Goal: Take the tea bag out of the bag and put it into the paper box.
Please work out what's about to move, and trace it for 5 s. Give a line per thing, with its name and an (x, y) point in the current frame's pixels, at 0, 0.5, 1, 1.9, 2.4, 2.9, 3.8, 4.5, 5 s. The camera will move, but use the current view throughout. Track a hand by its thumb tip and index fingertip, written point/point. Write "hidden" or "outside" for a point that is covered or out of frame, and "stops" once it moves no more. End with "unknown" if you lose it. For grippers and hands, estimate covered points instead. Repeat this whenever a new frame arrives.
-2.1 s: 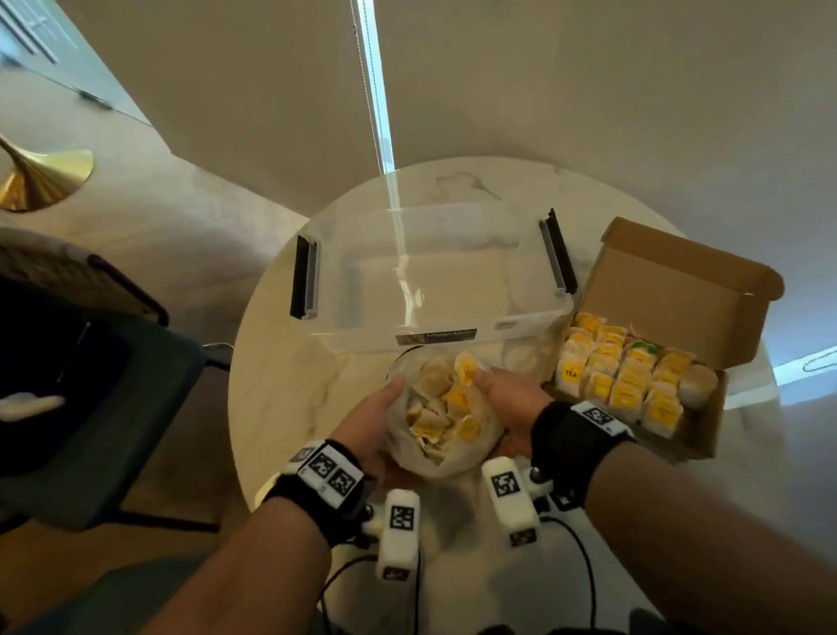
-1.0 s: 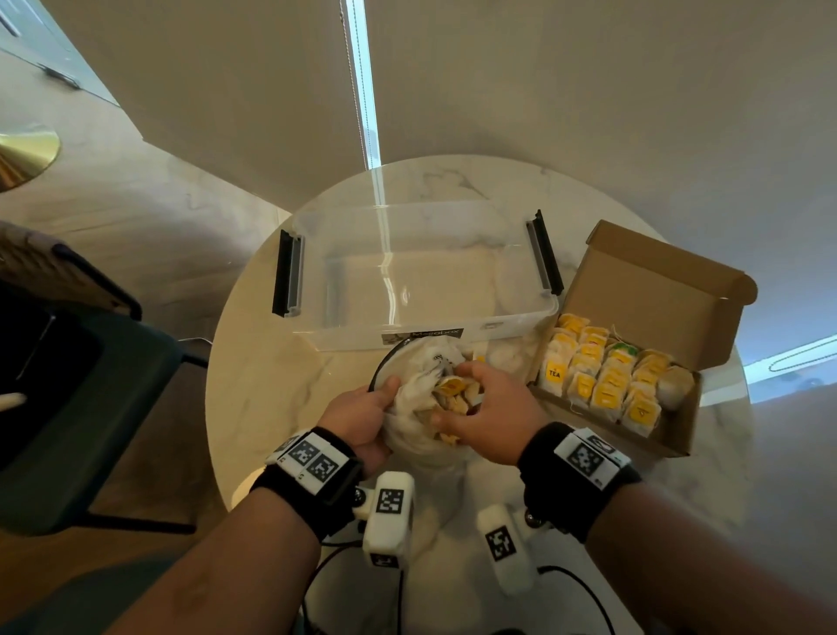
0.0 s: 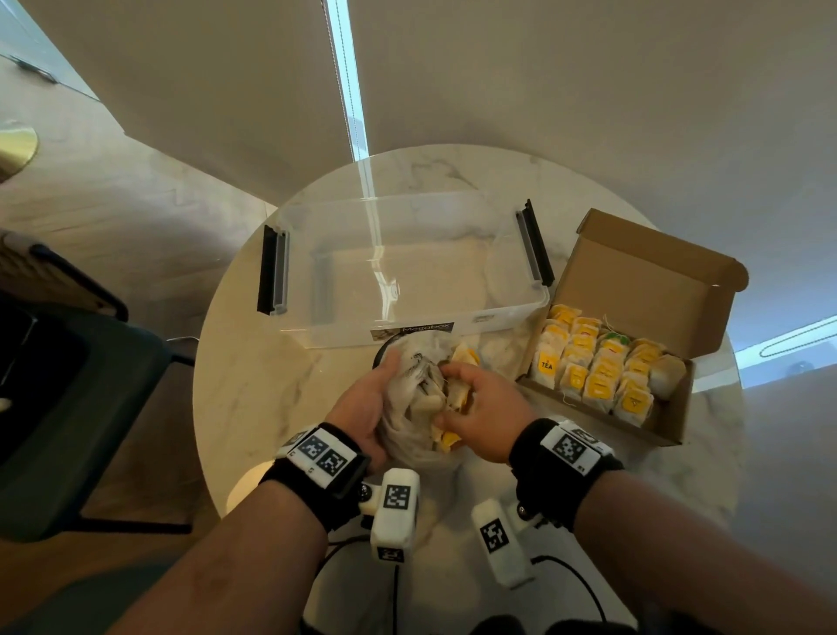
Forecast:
thin plastic bag of tea bags: (421, 397) (424, 399) (424, 399) (417, 377) stops
bunch of tea bags: hidden hidden hidden (489, 346) (522, 383) (551, 383) (558, 391) (541, 393) (553, 386)
plain tea bag: hidden hidden hidden hidden hidden (637, 342) (692, 376) (699, 368) (731, 359)
left hand: (404, 357)/(441, 392) (399, 362)/(433, 393) (400, 361)/(433, 385) (378, 332)/(364, 335) (538, 343)/(577, 350) (570, 391)/(589, 386) (596, 395)/(585, 368) (568, 388)/(577, 388) (579, 379)/(586, 363)
right hand: (433, 419)/(436, 368) (421, 404)/(434, 370) (420, 397)/(436, 362) (494, 340)/(477, 322) (533, 388)/(521, 360) (598, 346)/(602, 332) (675, 375)/(676, 381) (670, 391)/(663, 396) (674, 389)/(681, 385)

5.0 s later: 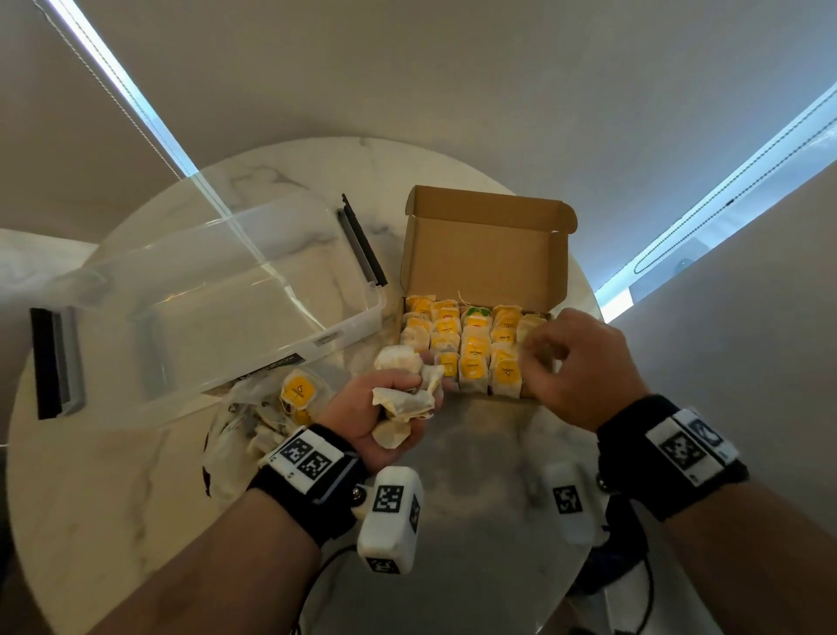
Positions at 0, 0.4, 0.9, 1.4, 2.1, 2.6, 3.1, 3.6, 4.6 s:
bunch of tea bags: (403, 395) (416, 400) (431, 405) (427, 405) (427, 396) (419, 406) (412, 404) (411, 404) (437, 427)
tea bag with yellow tag: hidden (453, 380) (480, 385) (478, 383) (482, 379) (550, 380) (529, 341) (525, 350) hidden
left hand: (422, 383)/(436, 357) (435, 375)/(461, 372) (468, 391)/(476, 402) (463, 394)/(467, 393) (465, 389)/(461, 382) (455, 394)/(452, 390) (441, 391)/(439, 385) (440, 389)/(438, 383) (480, 445)/(478, 423)
right hand: (523, 358)/(527, 352) (460, 379)/(464, 377) (482, 381)/(473, 369) (481, 371)/(472, 378) (491, 361)/(480, 368) (553, 362)/(548, 367) (538, 346)/(526, 349) (536, 337)/(533, 339) (465, 405)/(444, 366)

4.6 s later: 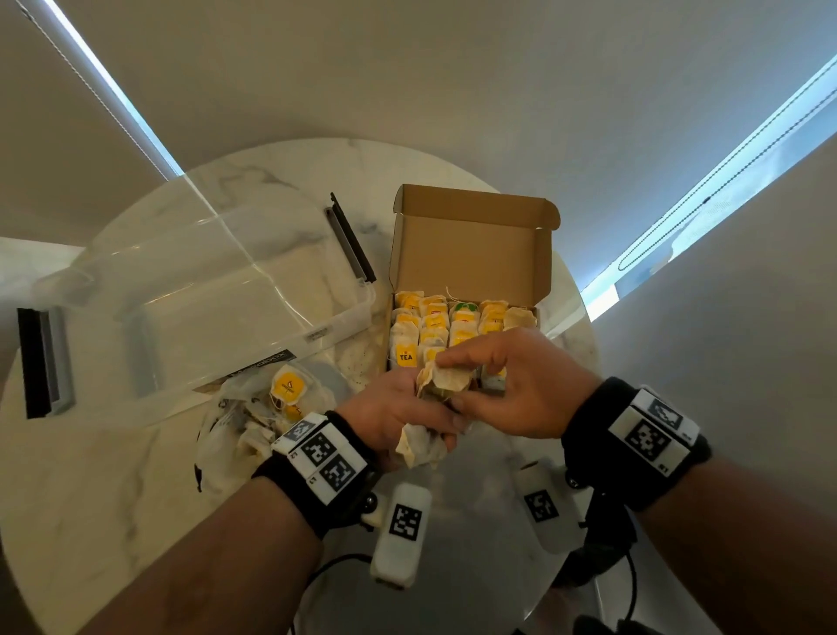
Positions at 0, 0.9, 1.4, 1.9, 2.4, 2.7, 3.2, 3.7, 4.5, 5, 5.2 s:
bunch of tea bags: (426, 416) (430, 400) (401, 402) (426, 332) (414, 331) (389, 327) (422, 361) (425, 383) (407, 396) stops
tea bag with green tag: (449, 380) (482, 325) (526, 297) (476, 375) (469, 350) (436, 337) (462, 382) (472, 385) (519, 367) (516, 345) (512, 338)
left hand: (468, 432)/(466, 411) (444, 336)/(479, 382) (418, 356)/(434, 381) (488, 339)/(461, 325) (469, 322)/(452, 313) (436, 325)/(421, 316) (457, 377)/(453, 365) (477, 401)/(459, 379) (438, 394)/(429, 394) (434, 387)/(438, 392) (425, 368)/(434, 367)
right hand: (453, 395)/(433, 357) (498, 316)/(487, 315) (538, 293)/(527, 289) (475, 344)/(467, 350) (493, 342)/(441, 367) (482, 431)/(462, 419) (462, 392)/(487, 355) (464, 399)/(476, 399) (522, 352)/(518, 353) (522, 343)/(517, 336) (513, 344)/(518, 334)

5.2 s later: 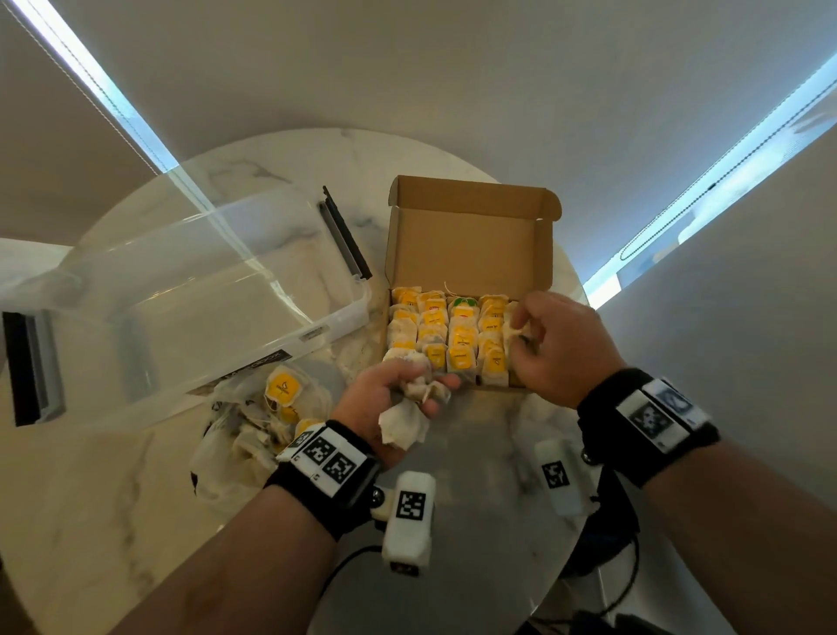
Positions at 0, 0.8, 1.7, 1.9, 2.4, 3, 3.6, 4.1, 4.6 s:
tea bag with yellow tag: hidden hidden hidden hidden (509, 358) (517, 366) (516, 363) (503, 367) (490, 371)
tea bag with yellow tag: hidden hidden hidden hidden hidden hidden hidden (445, 388) (432, 316)
left hand: (423, 368)/(433, 366) (435, 363)/(447, 371) (418, 361)/(430, 369) (434, 351)/(449, 356) (426, 365)/(431, 370) (415, 371)/(418, 374) (411, 357)/(428, 367) (432, 344)/(452, 358) (397, 371)/(414, 378)
right hand: (513, 341)/(518, 331) (511, 336)/(510, 335) (515, 346)/(532, 341) (444, 422)/(445, 378) (522, 337)/(516, 348) (518, 358)/(510, 355) (516, 357)/(522, 347) (449, 405)/(442, 394) (436, 309)/(440, 306)

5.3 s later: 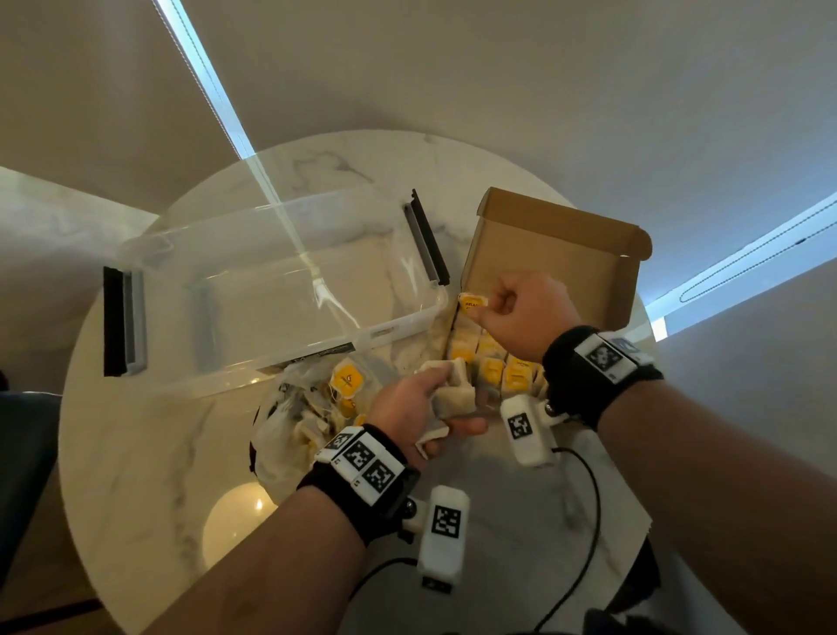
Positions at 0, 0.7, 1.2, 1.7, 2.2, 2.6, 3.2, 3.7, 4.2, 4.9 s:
bunch of tea bags: (447, 397) (447, 388) (446, 371) (437, 378) (439, 386) (436, 388) (450, 389) (457, 397) (434, 382) (420, 413)
tea bag with yellow tag: hidden (474, 374) (485, 364) (489, 332) (473, 310) (502, 315) stops
tea bag with yellow tag: hidden hidden hidden hidden hidden (458, 364) (500, 393) (476, 369) (472, 338) (470, 326)
left hand: (446, 366)/(463, 382) (456, 355)/(481, 370) (464, 347)/(473, 358) (446, 363)/(456, 369) (447, 365)/(460, 376) (438, 354)/(472, 366) (444, 361)/(474, 372) (465, 380)/(484, 385) (433, 363)/(449, 374) (422, 327)/(470, 376)
right hand: (470, 307)/(492, 313) (487, 372)/(491, 374) (484, 363)/(482, 365) (484, 328)/(491, 326) (463, 310)/(489, 302) (463, 366)/(472, 357) (489, 382)/(487, 379) (473, 365)/(475, 369) (475, 337)/(481, 338) (431, 379)/(426, 352)

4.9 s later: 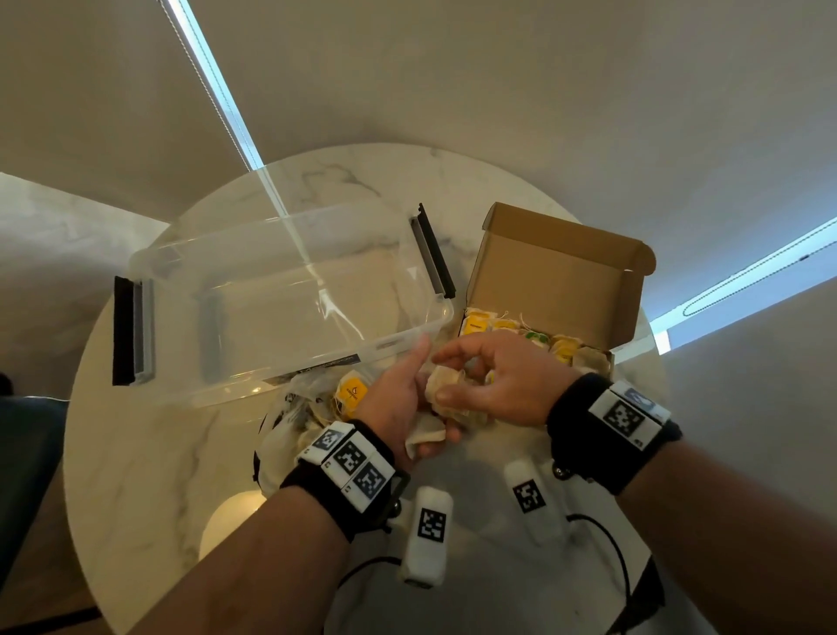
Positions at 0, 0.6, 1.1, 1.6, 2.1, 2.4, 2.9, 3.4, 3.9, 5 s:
bunch of tea bags: (426, 426) (448, 392) (437, 427) (444, 417) (447, 416) hidden hidden hidden hidden hidden
tea bag with yellow tag: (446, 388) (473, 389) (472, 409) (474, 368) (469, 359) stops
plain tea bag: hidden hidden hidden hidden hidden hidden (478, 402) (479, 381) (465, 379) (466, 375)
left hand: (429, 340)/(477, 390) (465, 384)/(474, 390) (470, 396)/(473, 409) (448, 406)/(464, 400) (451, 420)/(462, 406) (467, 425)/(462, 393) (507, 412)/(510, 406) (470, 392)/(464, 411) (458, 400)/(461, 417) (485, 414)/(484, 412)
right hand: (437, 392)/(432, 364) (483, 371)/(505, 380) (464, 408)/(468, 381) (475, 367)/(482, 363) (471, 348)/(495, 367) (452, 400)/(459, 412) (483, 374)/(488, 409) (467, 377)/(474, 381) (457, 390)/(480, 359) (494, 392)/(498, 395)

